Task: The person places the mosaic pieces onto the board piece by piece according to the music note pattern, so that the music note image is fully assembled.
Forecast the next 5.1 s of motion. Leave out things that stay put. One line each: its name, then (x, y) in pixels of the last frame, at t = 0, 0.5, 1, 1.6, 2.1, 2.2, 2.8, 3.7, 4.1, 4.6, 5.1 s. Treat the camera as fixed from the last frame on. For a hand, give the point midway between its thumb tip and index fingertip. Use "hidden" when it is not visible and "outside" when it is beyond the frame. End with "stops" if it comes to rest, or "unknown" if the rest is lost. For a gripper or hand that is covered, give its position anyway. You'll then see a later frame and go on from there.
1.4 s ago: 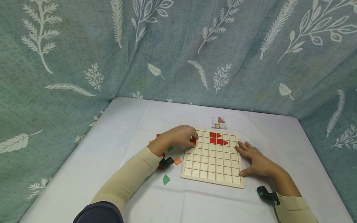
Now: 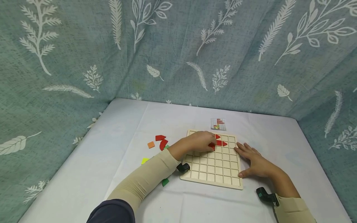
left hand: (208, 149) (207, 150) (207, 150) (207, 148) (209, 143) (209, 143) (209, 140) (213, 136) (209, 135) (213, 136) (212, 137)

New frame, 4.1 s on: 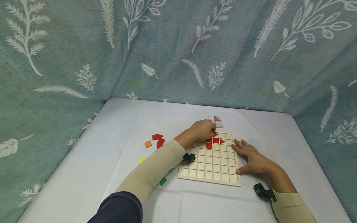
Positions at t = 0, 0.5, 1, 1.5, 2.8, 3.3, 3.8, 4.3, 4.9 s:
left hand: (206, 133) (210, 134) (209, 134) (210, 135) (211, 142) (209, 142) (197, 130) (175, 133) (160, 136)

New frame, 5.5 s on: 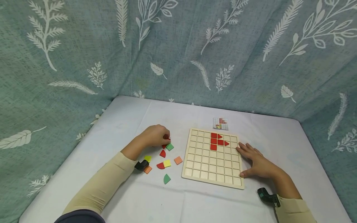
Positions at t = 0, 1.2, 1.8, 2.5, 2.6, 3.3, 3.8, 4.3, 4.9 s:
red square tile: (167, 139) (181, 136) (206, 141) (220, 146) (221, 147) stops
left hand: (162, 141) (176, 138) (201, 142) (214, 147) (215, 147) (215, 150) stops

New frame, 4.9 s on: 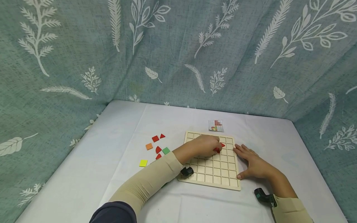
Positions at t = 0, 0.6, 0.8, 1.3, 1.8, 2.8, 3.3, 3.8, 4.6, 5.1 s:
red square tile: (155, 139) (155, 139) (155, 139) (155, 138) (155, 138) (173, 133) (196, 139) (209, 142) (225, 148) (226, 150)
left hand: (211, 154) (202, 149) (190, 145) (160, 137) (151, 140) (169, 136) (190, 141) (202, 144) (219, 150) (219, 152)

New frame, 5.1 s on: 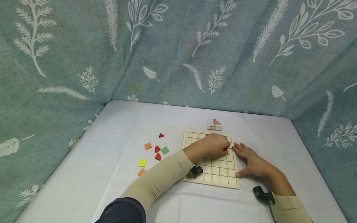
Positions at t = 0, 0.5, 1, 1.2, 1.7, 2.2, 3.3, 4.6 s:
red triangle tile: (161, 135) (161, 135) (161, 135) (161, 135) (161, 135) (161, 135) (161, 134) (178, 135)
left hand: (218, 151) (218, 153) (218, 153) (217, 153) (215, 151) (207, 144) (156, 137) (171, 137)

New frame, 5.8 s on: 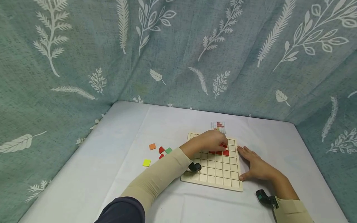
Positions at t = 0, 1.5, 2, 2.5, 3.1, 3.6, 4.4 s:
red triangle tile: (225, 146) (232, 152) stops
left hand: (219, 149) (224, 155) (223, 154) (218, 152) (194, 148) (176, 147) (157, 147)

